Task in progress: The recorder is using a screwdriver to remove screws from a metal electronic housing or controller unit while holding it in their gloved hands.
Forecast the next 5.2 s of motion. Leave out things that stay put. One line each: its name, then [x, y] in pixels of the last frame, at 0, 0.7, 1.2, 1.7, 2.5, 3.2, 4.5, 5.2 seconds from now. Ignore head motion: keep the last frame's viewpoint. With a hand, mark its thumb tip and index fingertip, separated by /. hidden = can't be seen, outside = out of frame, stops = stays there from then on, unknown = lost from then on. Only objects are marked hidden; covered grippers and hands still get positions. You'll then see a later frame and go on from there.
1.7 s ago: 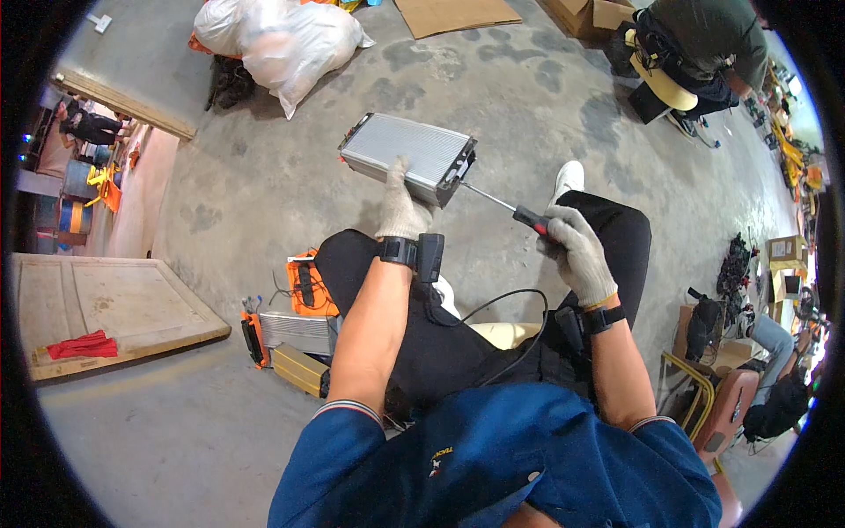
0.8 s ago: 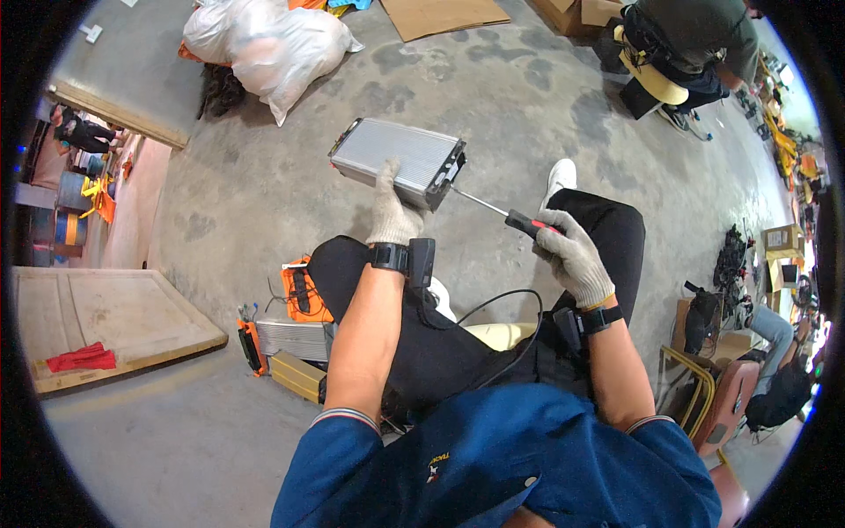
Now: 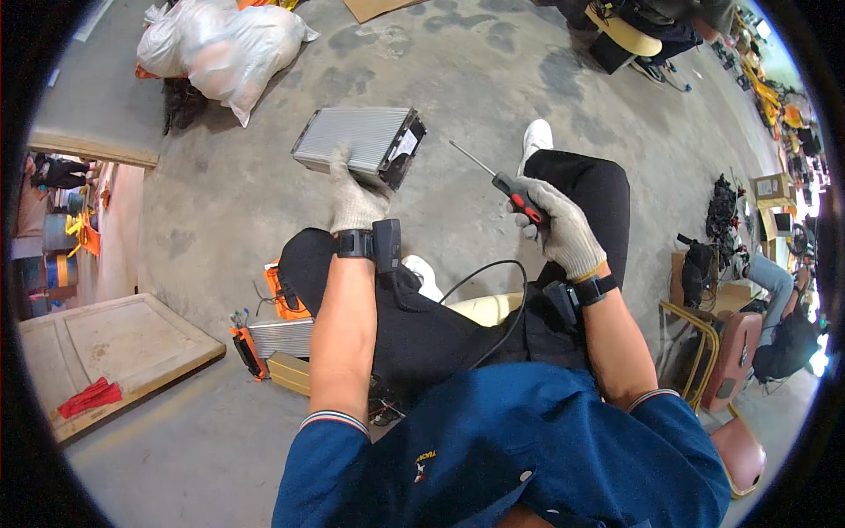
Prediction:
silver ribbed metal controller unit: [359, 144] [366, 143] [366, 143] [365, 138] [368, 140] [364, 142] [384, 140] [366, 146]
red and black handled screwdriver: [504, 185] [500, 170] [499, 169] [502, 169] [506, 166] [504, 166] [524, 164] [499, 165]
left hand: [345, 141]/[359, 139] [343, 140]/[362, 136] [345, 139]/[364, 136] [346, 138]/[364, 134] [352, 138]/[370, 130] [351, 139]/[368, 134] [370, 140]/[386, 138] [350, 143]/[366, 141]
right hand: [535, 186]/[517, 182] [524, 183]/[512, 175] [522, 179]/[511, 175] [536, 168]/[525, 182] [525, 177]/[528, 159] [538, 166]/[526, 168] [550, 163]/[542, 159] [537, 170]/[532, 165]

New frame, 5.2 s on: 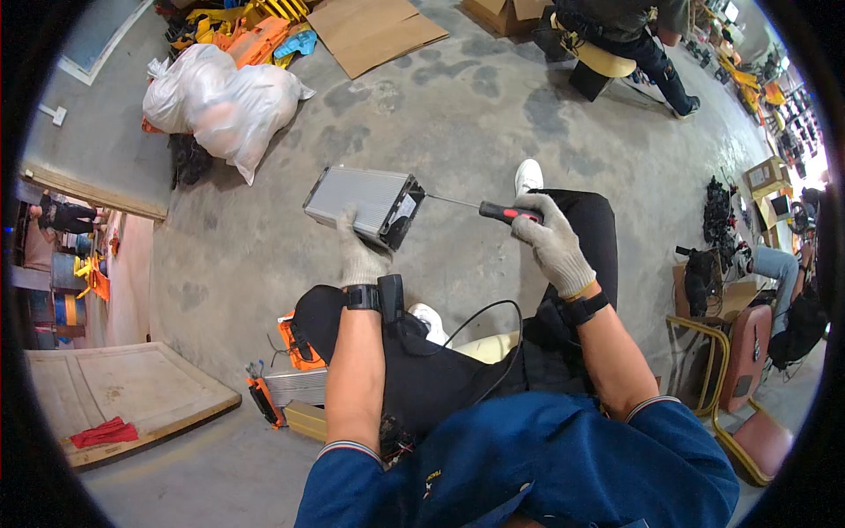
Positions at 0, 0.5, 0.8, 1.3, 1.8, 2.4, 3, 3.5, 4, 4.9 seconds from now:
silver ribbed metal controller unit: [364, 205] [363, 201] [356, 210] [341, 217] [344, 246] [370, 228] stops
red and black handled screwdriver: [490, 210] [431, 243] [431, 243] [431, 243] [431, 253] [479, 168] [499, 248] [470, 250] [462, 247] [461, 246]
left hand: [349, 203]/[365, 199] [347, 201]/[363, 195] [339, 207]/[352, 201] [315, 215]/[340, 216] [326, 238]/[314, 256] [343, 230]/[369, 224] [335, 234]/[366, 226] [340, 232]/[360, 226] [346, 227]/[358, 220] [349, 228]/[362, 222]
right hand: [522, 212]/[518, 208] [531, 202]/[532, 197] [515, 198]/[509, 203] [453, 251]/[451, 262] [442, 280]/[439, 281] [476, 214]/[472, 213] [532, 253]/[521, 249] [514, 251]/[509, 247] stops

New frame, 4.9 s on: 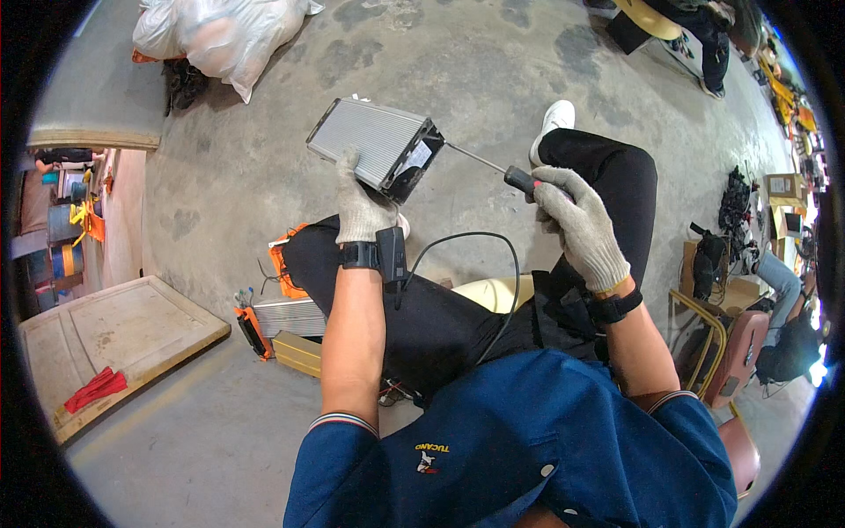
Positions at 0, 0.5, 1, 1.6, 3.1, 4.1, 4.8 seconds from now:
right hand: [543, 189]/[534, 182] [556, 179]/[549, 171] [551, 172]/[542, 169] [552, 174]/[542, 170] [450, 145]/[447, 160] [450, 155]/[451, 166] [450, 148]/[453, 145]

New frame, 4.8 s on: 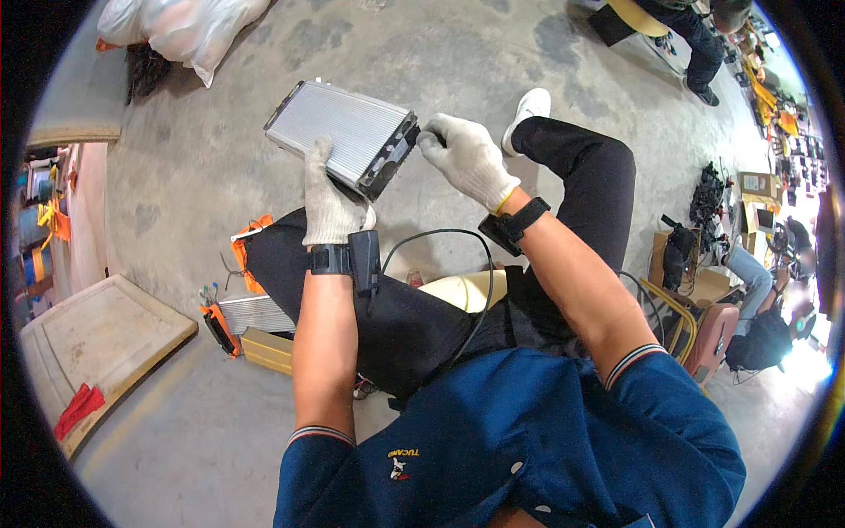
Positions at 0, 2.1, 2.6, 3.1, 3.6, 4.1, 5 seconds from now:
silver ribbed metal controller unit: [343, 137] [343, 138] [342, 136] [341, 135] [339, 138] [342, 137] [343, 164]
left hand: [325, 137]/[338, 134] [325, 141]/[344, 135] [324, 138]/[341, 132] [323, 138]/[338, 131] [321, 140]/[340, 134] [326, 138]/[342, 131] [316, 165]/[334, 166]
right hand: [423, 140]/[427, 136] [426, 140]/[425, 156] [425, 133]/[421, 153] [423, 141]/[427, 154] [428, 143]/[431, 151] [423, 140]/[425, 154] [459, 188]/[462, 195]

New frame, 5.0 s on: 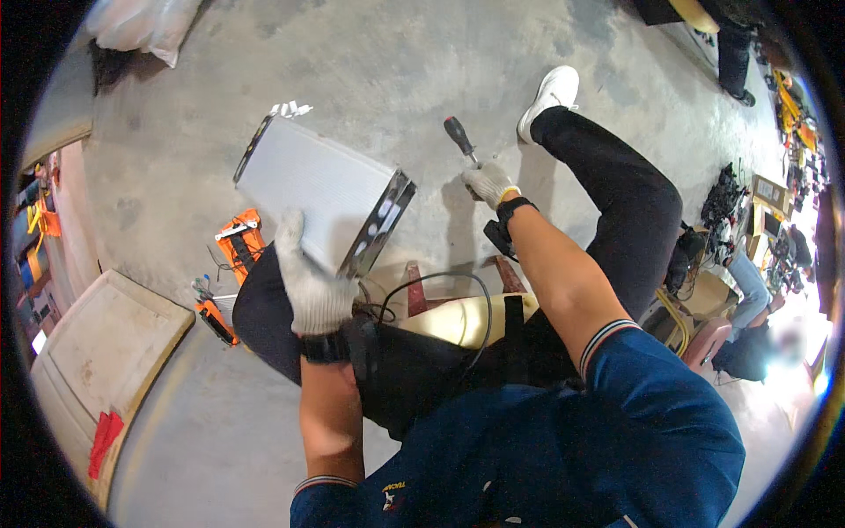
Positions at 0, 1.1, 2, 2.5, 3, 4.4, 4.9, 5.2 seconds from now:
silver ribbed metal controller unit: [323, 195] [327, 203] [335, 171] [330, 161] [328, 155] [324, 153] stops
red and black handled screwdriver: [465, 147] [453, 170] [539, 219] [530, 246] [526, 249] stops
left hand: [290, 212]/[315, 190] [286, 218]/[304, 210] [301, 179]/[320, 146] stops
right hand: [463, 175]/[466, 182] [451, 151]/[444, 154] [573, 249]/[557, 212] [565, 284]/[551, 237] [564, 280]/[547, 240] [554, 282]/[550, 239] [552, 278]/[547, 235] [545, 285]/[557, 245]

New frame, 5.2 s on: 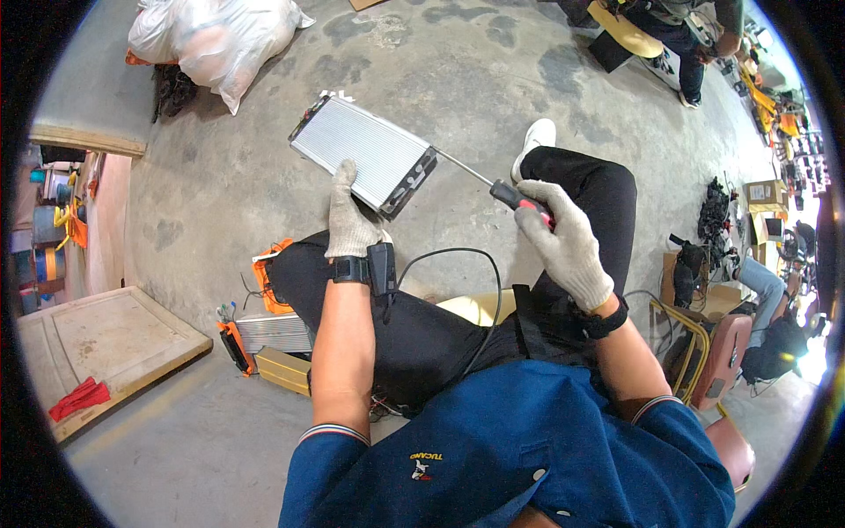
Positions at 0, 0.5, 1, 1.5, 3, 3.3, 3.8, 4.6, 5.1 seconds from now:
right hand: [523, 211]/[528, 190] [542, 184]/[525, 183] [547, 182]/[534, 174] [536, 194]/[521, 190] [539, 190]/[529, 181] [551, 175]/[537, 170] [536, 197]/[524, 185] [544, 183]/[526, 181] [550, 182]/[530, 179]

